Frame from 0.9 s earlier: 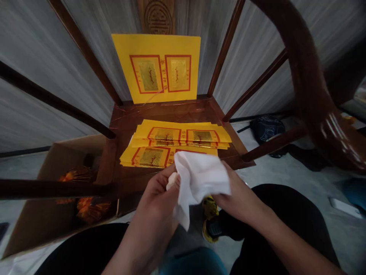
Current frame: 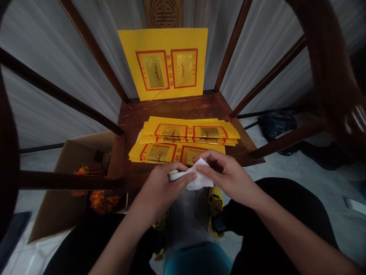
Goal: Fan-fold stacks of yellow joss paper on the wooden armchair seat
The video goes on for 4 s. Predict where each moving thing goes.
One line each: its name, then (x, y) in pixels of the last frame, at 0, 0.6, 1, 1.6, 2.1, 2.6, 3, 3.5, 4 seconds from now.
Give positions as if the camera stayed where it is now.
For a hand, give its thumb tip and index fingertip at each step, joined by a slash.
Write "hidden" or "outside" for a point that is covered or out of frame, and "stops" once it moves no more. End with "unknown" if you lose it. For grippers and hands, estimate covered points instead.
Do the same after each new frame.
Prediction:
white tissue: (197, 176) (196, 170) (190, 166) (186, 171) (188, 175) (192, 175) (195, 162) (192, 165) (190, 169)
small cream tissue wad: (173, 175) (169, 178) (163, 174) (162, 175) (161, 175) (159, 177) (158, 170) (157, 171) (152, 177)
left hand: (198, 177)/(195, 178) (192, 176)/(188, 159) (187, 165)/(183, 159) (177, 166)/(179, 161) (191, 167)/(186, 169) (195, 180)/(184, 167) (183, 162)/(171, 161) (181, 160)/(175, 173) (183, 171)/(165, 185)
right hand: (194, 167)/(196, 167) (198, 165)/(198, 156) (196, 180)/(200, 152) (201, 172)/(194, 175) (197, 168)/(194, 171) (194, 167)/(198, 160) (199, 155)/(207, 152) (198, 155)/(204, 154) (200, 157)/(201, 152)

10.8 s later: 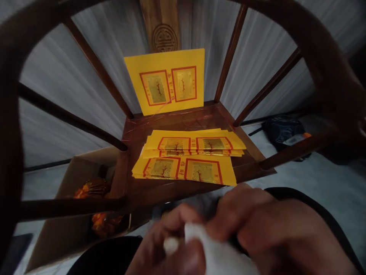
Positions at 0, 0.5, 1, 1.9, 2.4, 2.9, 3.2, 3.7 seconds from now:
white tissue: hidden hidden (203, 200) (191, 200) (189, 219) (185, 247) (186, 210) (196, 196)
small cream tissue wad: hidden hidden (183, 197) (172, 210) (167, 221) (161, 237) hidden hidden

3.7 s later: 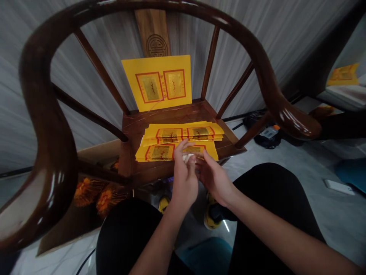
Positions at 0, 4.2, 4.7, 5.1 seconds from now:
right hand: (204, 149)/(192, 153) (201, 139)/(204, 130) (199, 142)/(199, 135) (199, 136)/(201, 137)

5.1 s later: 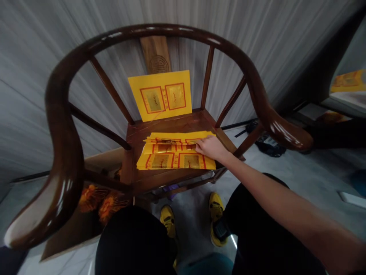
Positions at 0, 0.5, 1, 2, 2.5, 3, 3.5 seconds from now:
fan-folded yellow joss paper stack: (178, 143) (174, 142) (171, 137) (168, 135) (165, 137) (185, 144) (181, 149)
right hand: (199, 146)/(201, 147) (199, 143)/(199, 143) (189, 141)/(189, 136) (184, 140)/(185, 142) (180, 138)/(183, 142) (196, 143)/(202, 143) (190, 151)/(197, 148)

